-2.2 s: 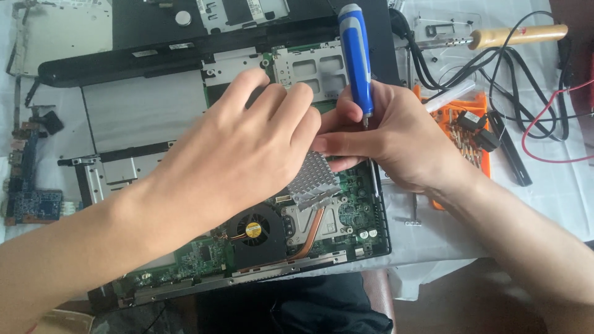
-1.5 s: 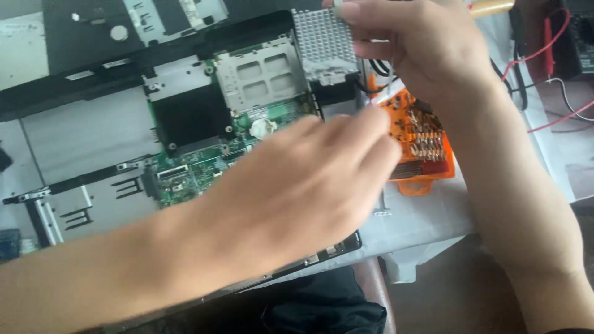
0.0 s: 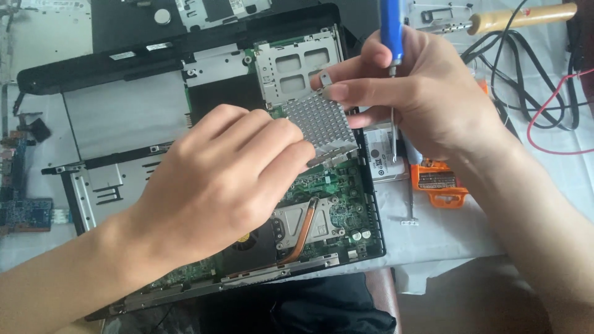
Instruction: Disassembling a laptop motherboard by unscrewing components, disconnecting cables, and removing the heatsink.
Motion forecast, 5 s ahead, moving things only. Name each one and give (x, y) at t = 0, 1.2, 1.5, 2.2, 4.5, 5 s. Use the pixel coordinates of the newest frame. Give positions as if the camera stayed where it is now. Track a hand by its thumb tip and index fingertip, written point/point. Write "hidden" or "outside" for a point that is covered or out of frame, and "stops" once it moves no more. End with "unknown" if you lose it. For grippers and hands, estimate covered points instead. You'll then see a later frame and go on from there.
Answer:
blue and gray screwdriver: (394, 48) (366, 57) (364, 59) (358, 61) hidden (356, 69)
silver finned heatsink: (319, 124) (319, 141) (318, 141) (310, 144) hidden (272, 151)
left hand: (300, 150)/(297, 151) (306, 159)/(307, 141) (292, 155)/(293, 142) (282, 144)/(285, 134) (410, 145)/(409, 141) (269, 180)/(235, 92)
right hand: (343, 93)/(384, 77) (327, 115)/(366, 91) (329, 115)/(365, 91) (319, 114)/(355, 92) unknown

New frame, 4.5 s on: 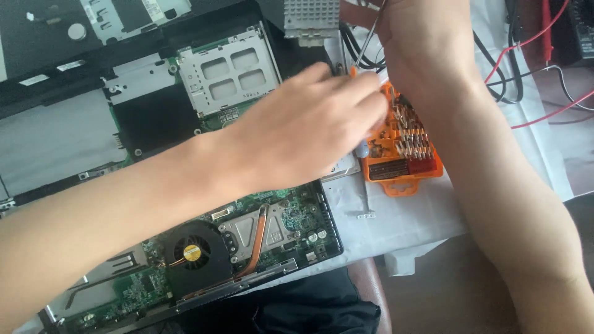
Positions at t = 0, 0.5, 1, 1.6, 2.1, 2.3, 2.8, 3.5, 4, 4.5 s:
blue and gray screwdriver: hidden (286, 36) (278, 55) (280, 63) (282, 48) (292, 40) (295, 38) (303, 44) (290, 36) (291, 10)
silver finned heatsink: hidden (213, 132) (211, 141) (210, 146) (113, 113) (127, 138) (155, 152) (27, 5) (41, 23) hidden
left hand: (363, 116)/(362, 113) (222, 164)/(157, 70) (205, 176)/(171, 123) (218, 190)/(170, 104) (138, 128)/(51, 86) (136, 142)/(112, 151) (155, 168)/(153, 189) (24, 19)/outside (17, 27)/outside (45, 41)/(16, 37)

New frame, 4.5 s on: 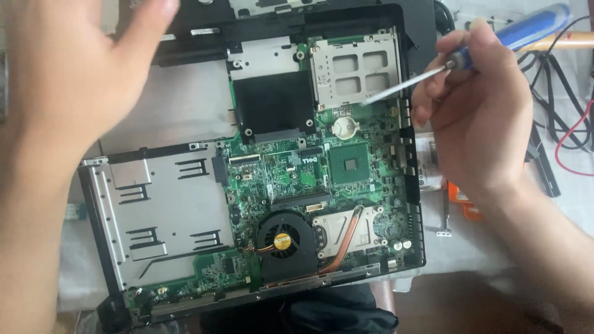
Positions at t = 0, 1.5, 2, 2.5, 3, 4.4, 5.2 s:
blue and gray screwdriver: (471, 54) (434, 66) (451, 81) (386, 160) (383, 145) (367, 242) (377, 276)
left hand: (168, 8)/outside (269, 130)/(271, 128) (268, 137)/(272, 134) (298, 183)/(315, 178) (308, 196)/(311, 191) (399, 333)/(467, 317) outside
right hand: (487, 37)/(446, 49) (450, 51)/(423, 62) (449, 73)/(422, 92) (346, 200)/(335, 193) (357, 176)/(341, 165) (366, 232)/(347, 204) (375, 243)/(358, 231)

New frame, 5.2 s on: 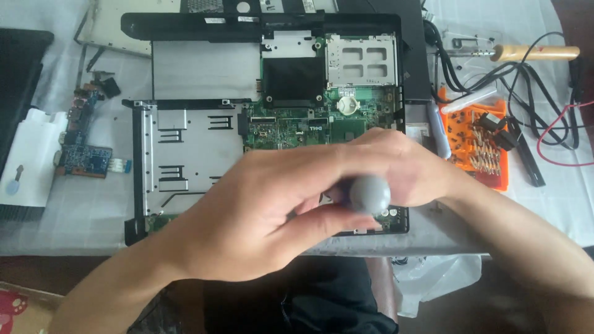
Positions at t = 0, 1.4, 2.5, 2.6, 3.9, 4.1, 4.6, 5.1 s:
blue and gray screwdriver: (357, 193) (344, 197) (358, 149) (354, 140) (355, 68) (353, 69) stops
left hand: (374, 224)/(399, 168) (358, 240)/(383, 165) (330, 182)/(325, 127) (316, 178)/(314, 135) (293, 193)/(303, 181) (291, 195)/(302, 183) (289, 187)/(297, 176) (308, 194)/(296, 180)
right hand: (360, 194)/(347, 181) (350, 178)/(338, 184) (351, 181)/(336, 157) (350, 169)/(332, 150) (375, 64)/(349, 58) (373, 66)/(345, 62) (369, 64)/(342, 56) (368, 62)/(341, 54)

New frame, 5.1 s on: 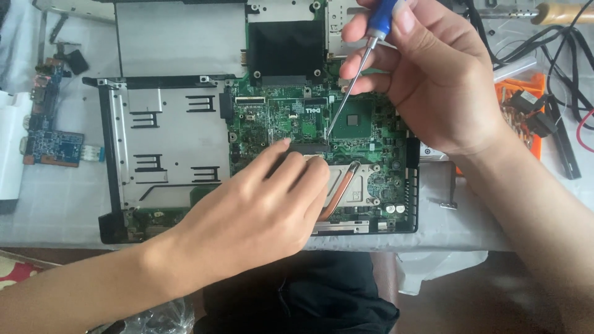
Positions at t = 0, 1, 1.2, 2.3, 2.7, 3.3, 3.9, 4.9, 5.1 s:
blue and gray screwdriver: (379, 24) (391, 16) (398, 17) outside (350, 3) outside (324, 65) (342, 137) (335, 147)
left hand: (316, 182)/(302, 166) (306, 167)/(304, 169) (259, 113)/(275, 119) (373, 95)/(385, 90) (516, 120)/(517, 115) (490, 76)/(511, 63) (326, 78)/outside (338, 177)/(370, 99) (366, 190)/(336, 114)
right hand: (404, 18)/(368, 7) (416, 11)/outside (423, 12)/outside (377, 31)/(364, 6) (332, 46)/(344, 20) (382, 98)/(415, 41) (324, 121)/(311, 91) (339, 181)/(324, 168) (335, 180)/(328, 164)

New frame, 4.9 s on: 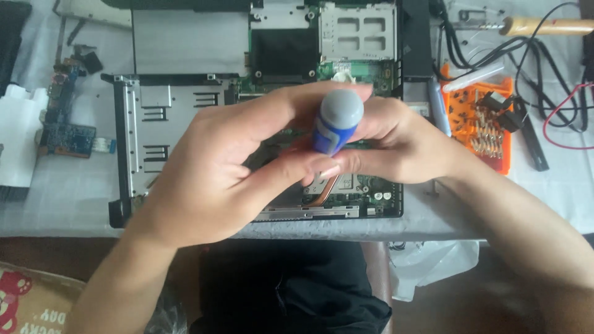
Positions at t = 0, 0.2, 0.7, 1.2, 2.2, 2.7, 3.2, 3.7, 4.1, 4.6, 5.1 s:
blue and gray screwdriver: (332, 133) (326, 142) (336, 162) (333, 129) (337, 133) (317, 122) (325, 131) (325, 151) (333, 144) (340, 136) (339, 135)
left hand: (329, 164)/(352, 98) (354, 177)/(325, 111) (348, 213)/(378, 136) (335, 172)/(349, 127) (344, 174)/(370, 102) (348, 168)/(310, 111) (354, 184)/(321, 117) (328, 192)/(342, 170) (355, 184)/(336, 121) (361, 193)/(372, 94) (359, 178)/(334, 105)
right hand: (332, 174)/(318, 163) (328, 173)/(322, 159) (337, 190)/(305, 141) (341, 165)/(334, 156) (340, 168)/(321, 154) (326, 168)/(301, 162) (327, 165)/(315, 157) (339, 170)/(339, 169) (343, 207)/(321, 163) (341, 171)/(318, 157) (340, 185)/(321, 161)

